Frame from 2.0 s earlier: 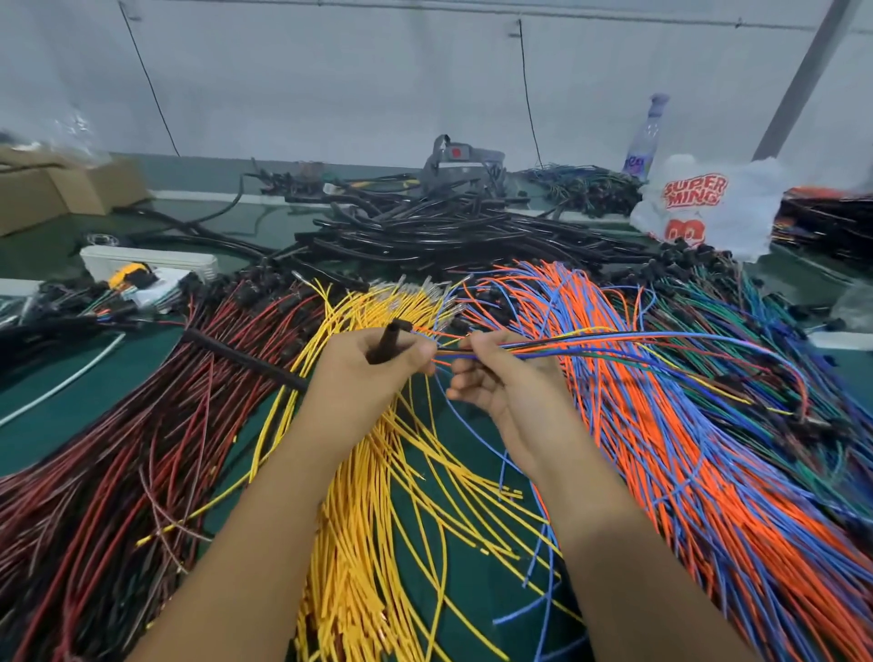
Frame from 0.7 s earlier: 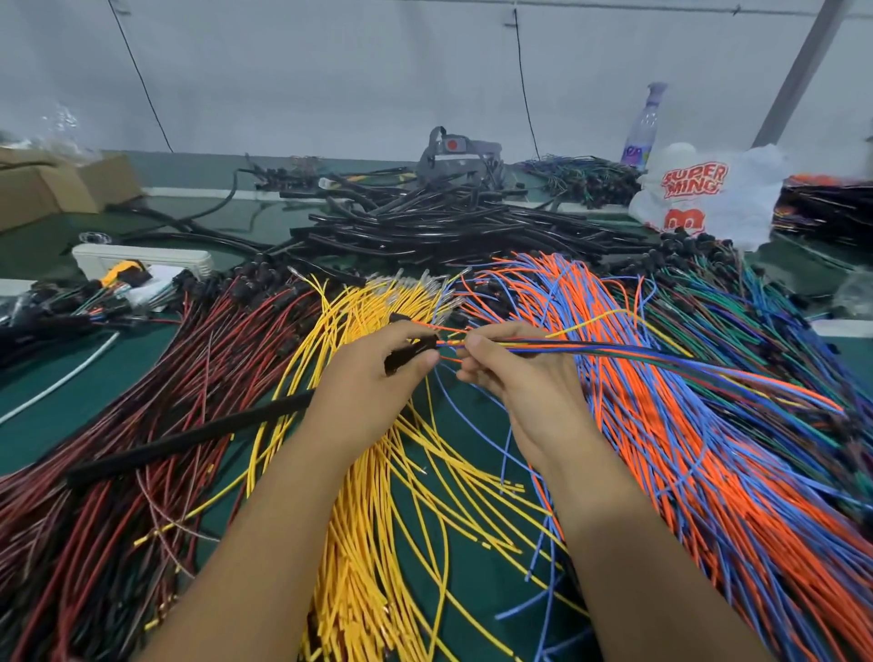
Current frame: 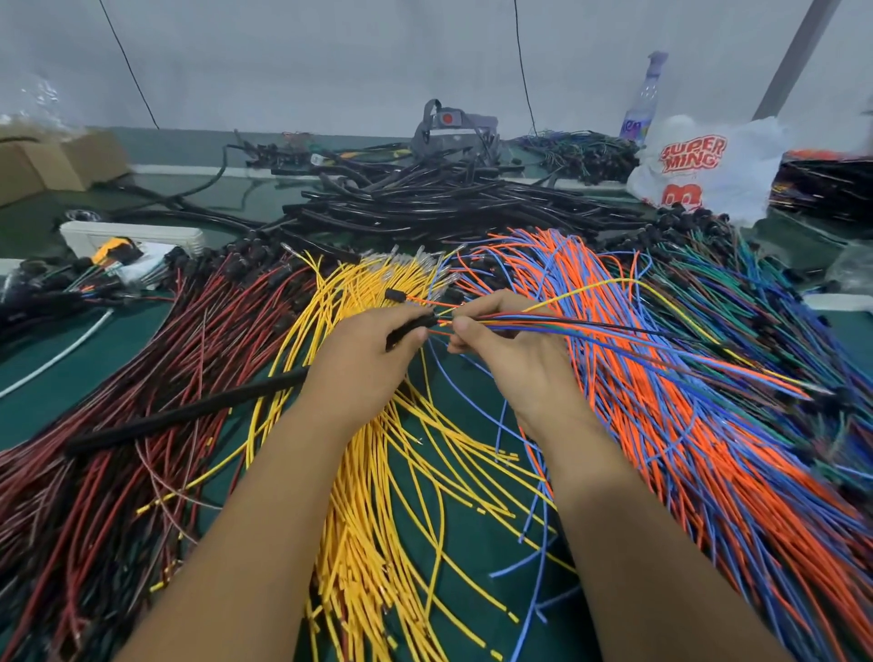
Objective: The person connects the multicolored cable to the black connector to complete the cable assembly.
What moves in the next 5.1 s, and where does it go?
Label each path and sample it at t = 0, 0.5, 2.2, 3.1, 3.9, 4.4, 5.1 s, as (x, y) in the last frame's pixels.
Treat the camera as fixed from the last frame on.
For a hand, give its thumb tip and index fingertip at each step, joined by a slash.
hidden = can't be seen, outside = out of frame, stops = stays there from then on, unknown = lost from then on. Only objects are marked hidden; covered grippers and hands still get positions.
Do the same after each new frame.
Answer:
black cable sleeve: (256, 390) (270, 353) (260, 377) (254, 374) (273, 382) (279, 373) (274, 380)
multicolored wire bundle with black connectors: (621, 332) (618, 322) (582, 318) (513, 323) (491, 304) (485, 329) (467, 325)
left hand: (421, 327)/(433, 301) (431, 338)/(456, 324) (435, 324)/(434, 341) (433, 339)/(429, 345) (436, 314)/(432, 347) (465, 339)/(445, 357) (452, 330)/(446, 343)
right hand: (456, 324)/(453, 319) (460, 322)/(456, 323) (510, 265)/(487, 305) (531, 273)/(505, 322) (529, 267)/(504, 282) (504, 271)/(486, 314) (497, 273)/(489, 296)

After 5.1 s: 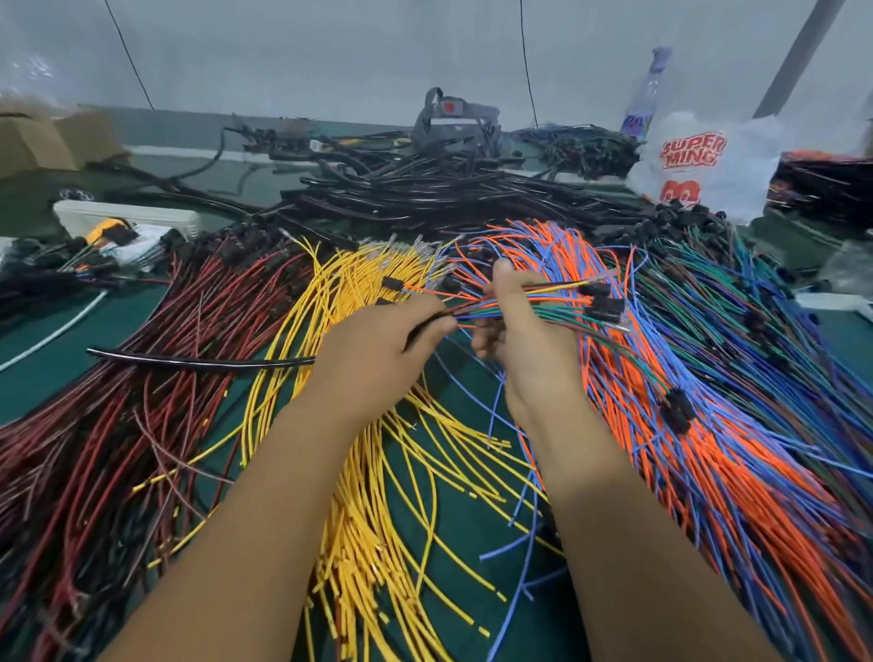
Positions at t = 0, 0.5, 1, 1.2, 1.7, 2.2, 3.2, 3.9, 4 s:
black cable sleeve: (270, 363) (270, 363) (269, 350) (263, 356) (256, 374) (248, 382) (237, 392) stops
multicolored wire bundle with black connectors: (464, 314) (457, 319) (462, 304) (461, 304) (460, 293) (460, 308) (441, 294) (439, 304) (443, 302)
left hand: (449, 318)/(443, 331) (454, 332)/(429, 342) (444, 312)/(439, 300) (443, 315)/(442, 304) (447, 300)/(444, 298) (442, 317)/(446, 312) (429, 296)/(433, 276) (438, 314)/(435, 317) (440, 310)/(438, 312)
right hand: (495, 262)/(487, 285) (468, 272)/(473, 301) (514, 254)/(489, 284) (507, 258)/(448, 282) (518, 255)/(474, 246) (503, 271)/(481, 266) (459, 280)/(455, 248) (450, 291)/(448, 279) (461, 284)/(458, 269)

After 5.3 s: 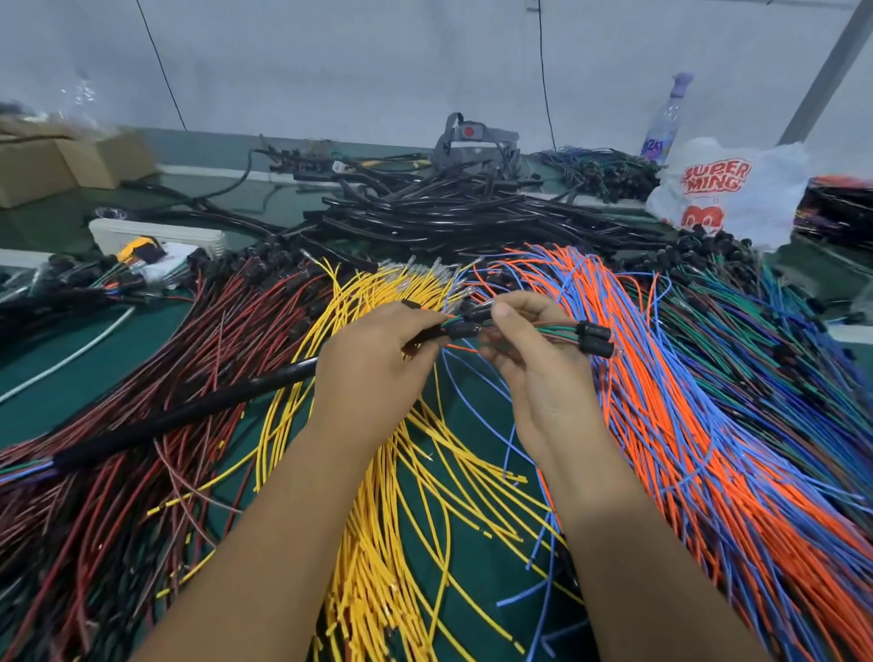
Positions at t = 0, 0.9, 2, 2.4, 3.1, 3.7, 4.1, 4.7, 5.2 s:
black cable sleeve: (252, 388) (269, 418) (219, 354) (219, 371) (227, 394) (233, 393) (209, 404) outside outside
multicolored wire bundle with black connectors: (460, 325) (459, 315) (424, 319) (435, 319) (447, 349) (450, 344) (430, 286) outside outside
left hand: (439, 332)/(450, 308) (444, 323)/(464, 357) (379, 322)/(401, 300) (398, 325)/(418, 308) (456, 354)/(452, 321) (444, 346)/(440, 339) (419, 306)/(415, 251) (60, 242)/(109, 258) (44, 295)/(24, 253)
right hand: (489, 311)/(496, 301) (492, 312)/(497, 306) (560, 348)/(545, 336) (489, 305)/(486, 322) (492, 317)/(484, 326) (478, 320)/(469, 323) (440, 299)/(434, 331) (311, 252)/(313, 236) (314, 391)/(306, 375)

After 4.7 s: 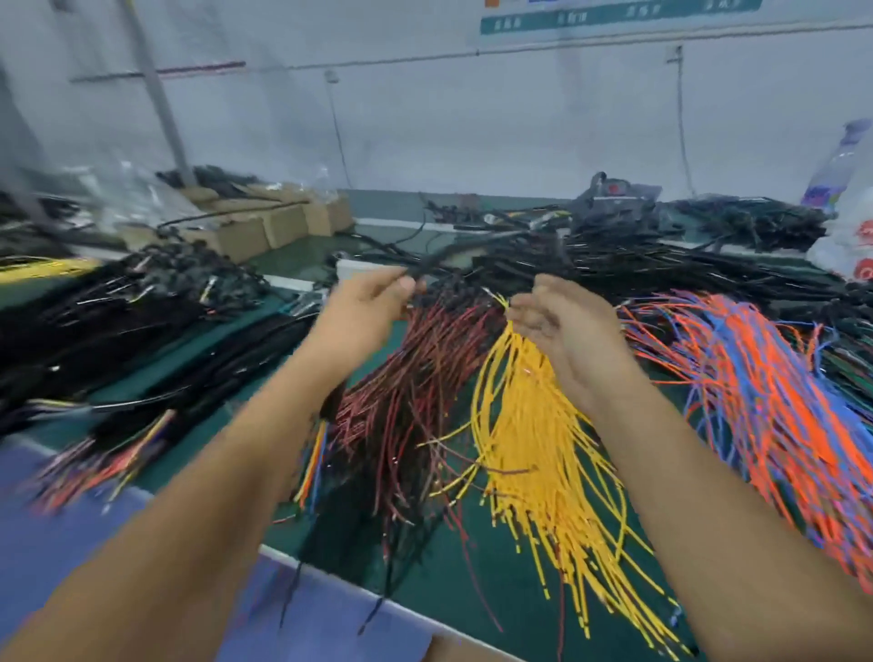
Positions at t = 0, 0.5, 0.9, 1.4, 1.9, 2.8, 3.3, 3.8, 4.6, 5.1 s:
black cable sleeve: (344, 362) (225, 355) (366, 328) stops
multicolored wire bundle with black connectors: (355, 341) (244, 346) (368, 323) stops
red and black wire pair with connector: hidden hidden (407, 352) (512, 321) (506, 343) (557, 373) (593, 372) (589, 381) (547, 362) (541, 353)
yellow wire with clear terminal: hidden hidden hidden (547, 382) (575, 403) (589, 387) (616, 369) (609, 382) (556, 357) (547, 348)
orange and blue wire pair with connector: hidden hidden hidden hidden (643, 383) (643, 383) (643, 383) (643, 383) (635, 389) (643, 358)
left hand: (405, 281)/(422, 290) (351, 309)/(339, 284) (409, 344)/(405, 344) (512, 308)/(523, 301) (504, 336)/(520, 328) (565, 350)/(573, 349) (603, 360)/(620, 371) (608, 368)/(616, 382) (553, 340)/(568, 355) (548, 335)/(567, 347)
right hand: (528, 291)/(527, 281) (512, 387)/(504, 376) (530, 396)/(514, 387) (554, 387)/(539, 380) (572, 393)/(571, 400) (592, 353)/(583, 389) (621, 361)/(605, 361) (644, 356)/(626, 376) (630, 400)/(623, 378) (629, 357)/(622, 359)

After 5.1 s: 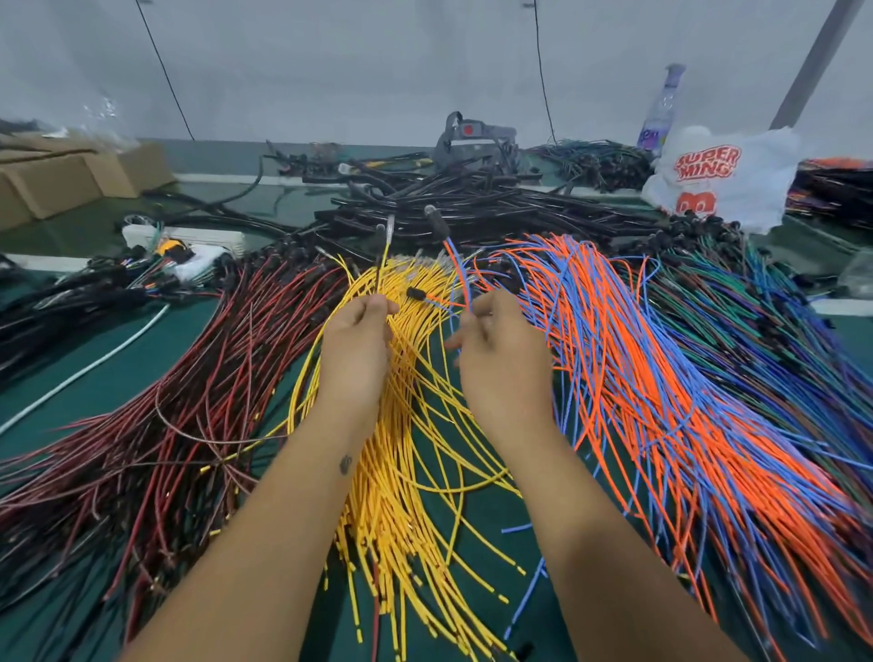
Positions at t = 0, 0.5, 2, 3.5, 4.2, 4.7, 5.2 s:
red and black wire pair with connector: (371, 321) (421, 332) (298, 257) (489, 288) (498, 325) stops
yellow wire with clear terminal: (378, 314) (432, 329) (304, 249) (493, 289) (504, 326) stops
orange and blue wire pair with connector: (471, 314) (448, 332) (342, 328) (492, 330) (511, 365) stops
green, blue and purple wire harness with connectors: hidden hidden hidden hidden (756, 368) (750, 350) (792, 330)
left hand: (379, 297)/(400, 310) (438, 307)/(452, 300) (297, 233)/(313, 250) (493, 269)/(511, 279) (501, 302)/(524, 321) stops
right hand: (468, 314)/(461, 316) (441, 328)/(435, 332) (472, 324)/(495, 325) (492, 376)/(485, 393) (703, 341)/(731, 334) (723, 337)/(731, 348) (790, 309)/(782, 321)

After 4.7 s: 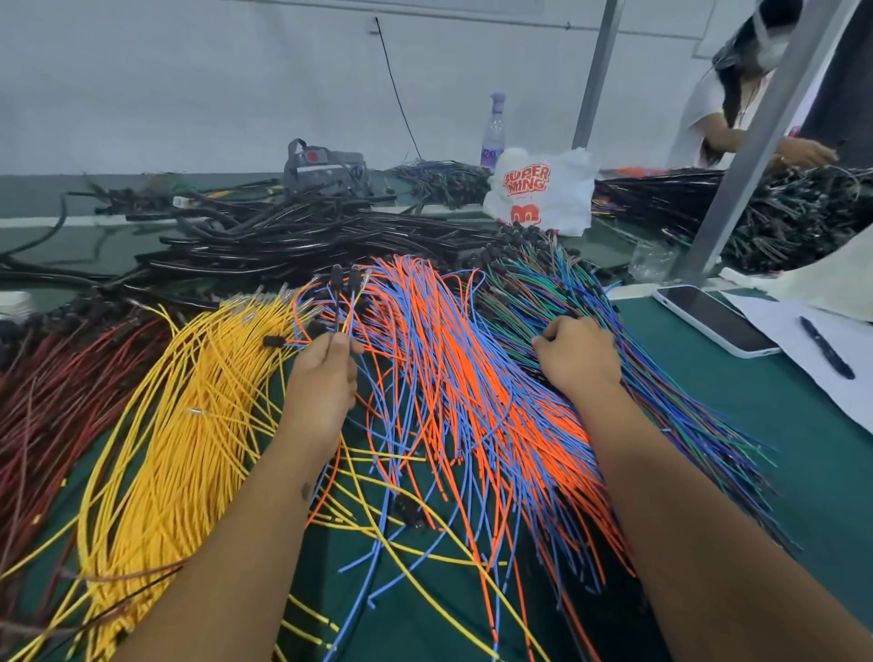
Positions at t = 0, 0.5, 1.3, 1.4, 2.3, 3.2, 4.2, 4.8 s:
green, blue and purple wire harness with connectors: (559, 341) (584, 320) (581, 329) (585, 307) (657, 221) (559, 319) (560, 265) (542, 336)
right hand: (538, 333)/(548, 341) (579, 303)/(577, 314) (575, 327)/(562, 331) (583, 305)/(570, 314) (702, 169)/(698, 173) (523, 295)/(533, 337) (560, 250)/(543, 255) (532, 354)/(550, 349)

